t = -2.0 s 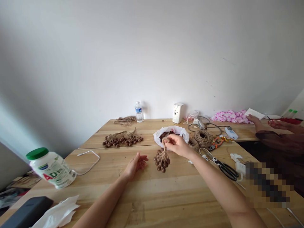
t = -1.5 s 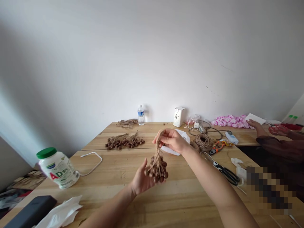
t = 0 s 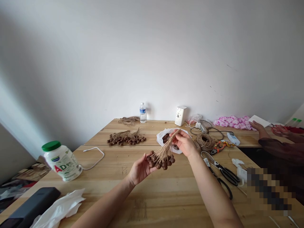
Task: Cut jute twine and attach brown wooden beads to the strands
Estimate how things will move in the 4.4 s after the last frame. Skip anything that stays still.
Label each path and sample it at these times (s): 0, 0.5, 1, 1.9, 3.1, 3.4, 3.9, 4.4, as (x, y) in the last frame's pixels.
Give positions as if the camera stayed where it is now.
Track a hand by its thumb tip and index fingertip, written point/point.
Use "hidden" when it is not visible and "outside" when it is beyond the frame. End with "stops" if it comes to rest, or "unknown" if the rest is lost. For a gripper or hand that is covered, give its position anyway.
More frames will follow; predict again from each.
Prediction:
bunch of brown beads on twine: (161, 158) (163, 158) (165, 158) (164, 174) (155, 167) (148, 166) (141, 147) (150, 138)
left hand: (148, 154)/(152, 153) (148, 154)/(155, 155) (148, 154)/(156, 157) (162, 173)/(168, 167) (150, 156)/(155, 153) (150, 155)/(151, 159) (146, 137)/(145, 141) (152, 133)/(150, 131)
right hand: (175, 135)/(175, 133) (180, 138)/(180, 135) (179, 139)/(179, 136) (164, 150)/(163, 149) (160, 158)/(152, 166) (160, 168)/(157, 169) (164, 173)/(163, 174) (165, 173)/(163, 175)

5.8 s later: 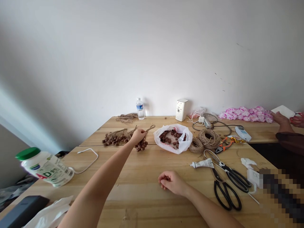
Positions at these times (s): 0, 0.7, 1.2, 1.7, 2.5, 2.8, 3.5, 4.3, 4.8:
bunch of brown beads on twine: (141, 142) (147, 138) (144, 139) stops
small ball of jute twine: (196, 145) (196, 145) (200, 142) (204, 139) (178, 156) (173, 174) (172, 166) (176, 172) (176, 172)
left hand: (146, 131)/(145, 132) (149, 137)/(149, 134) (145, 170)/(143, 181) (146, 179)/(149, 170) (146, 177)/(151, 173) (144, 176)/(148, 179) (142, 178)/(146, 167) (147, 178)/(151, 175) (153, 186)/(157, 170)
right hand: (159, 183)/(159, 182) (161, 183)/(159, 183) (191, 146)/(188, 149) (204, 139)/(205, 141) (186, 166)/(183, 158) (179, 181)/(175, 181) (170, 172)/(168, 173) (200, 141)/(198, 140) (175, 163)/(173, 167)

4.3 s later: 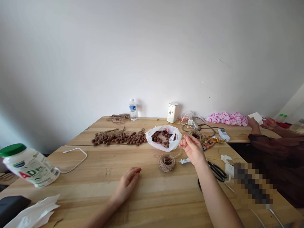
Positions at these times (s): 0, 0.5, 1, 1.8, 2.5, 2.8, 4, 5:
black and white kitchen scissors: (216, 170) (216, 170) (216, 170) (209, 164) (214, 162) (145, 198) stops
strand of jute twine: hidden hidden (139, 171) (137, 171) (131, 167) (133, 163) (145, 191) (138, 195)
left hand: (138, 173)/(142, 171) (145, 178)/(149, 164) (118, 151)/(122, 149) (117, 161)/(121, 161) (117, 157)/(119, 157) (118, 158)/(119, 156) (132, 186)/(133, 193) (111, 195)/(122, 183)
right hand: (186, 138)/(185, 137) (165, 155)/(163, 159) (152, 179)/(154, 187) (208, 162)/(206, 159) (212, 166)/(213, 160) (147, 210)/(146, 198) (160, 190)/(158, 195) (160, 193)/(157, 196)

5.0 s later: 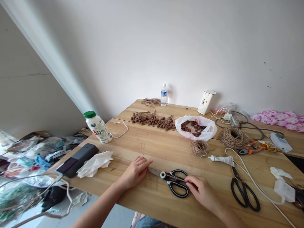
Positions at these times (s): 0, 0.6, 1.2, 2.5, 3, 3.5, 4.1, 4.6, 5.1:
strand of jute twine: (167, 176) (167, 174) (168, 170) (167, 176) (166, 176) (166, 176) (142, 167) (151, 159) (198, 181)
left hand: (145, 167)/(154, 161) (144, 167)/(152, 162) (148, 168)/(156, 162) (146, 168)/(144, 173) stops
right hand: (187, 183)/(184, 184) (193, 184)/(191, 187) (191, 183)/(189, 185) (193, 185)/(191, 191) (193, 186)/(191, 192) (191, 188)/(190, 194) (196, 184)/(195, 190) (206, 175)/(206, 179) (201, 168)/(201, 172)

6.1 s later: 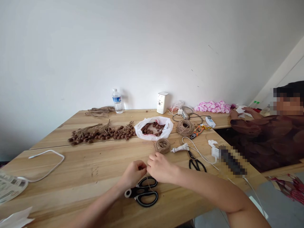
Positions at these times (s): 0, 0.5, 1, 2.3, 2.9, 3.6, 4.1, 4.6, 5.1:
black and white kitchen scissors: (138, 192) (138, 192) (138, 192) (138, 192) (138, 192) (138, 192) (138, 192) (144, 198) (200, 150)
all-black scissors: (195, 163) (195, 163) (195, 163) (157, 174) (156, 174) (155, 172) (173, 168) (175, 173) (175, 173)
strand of jute twine: (148, 178) (146, 178) (148, 172) (135, 172) (138, 171) (140, 172) (125, 155) (129, 159) (133, 166)
left hand: (148, 169)/(147, 172) (149, 166)/(145, 171) (146, 164)/(143, 168) (139, 157)/(134, 162) (143, 157)/(141, 161) (146, 158)/(144, 162) (125, 141)/(124, 143) (128, 143)/(129, 145) (133, 146)/(133, 150)

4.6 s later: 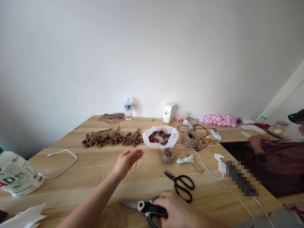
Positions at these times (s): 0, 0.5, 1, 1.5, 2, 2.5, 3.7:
black and white kitchen scissors: (150, 208) (206, 164) stops
strand of jute twine: (137, 166) (142, 173) (145, 176) (148, 177) (149, 179) (147, 171) (145, 170)
left hand: (138, 150)/(137, 152) (143, 154)/(142, 158) (147, 159)/(146, 159) (150, 163)/(149, 162) (152, 164)/(153, 167) (149, 161)/(149, 164) (137, 152)/(134, 159)
right hand: (165, 219)/(157, 211) (211, 169)/(209, 169) (148, 164)/(149, 164) (150, 163)/(151, 165) (151, 164)/(153, 162) (150, 162)/(150, 161) (150, 168)/(148, 155)

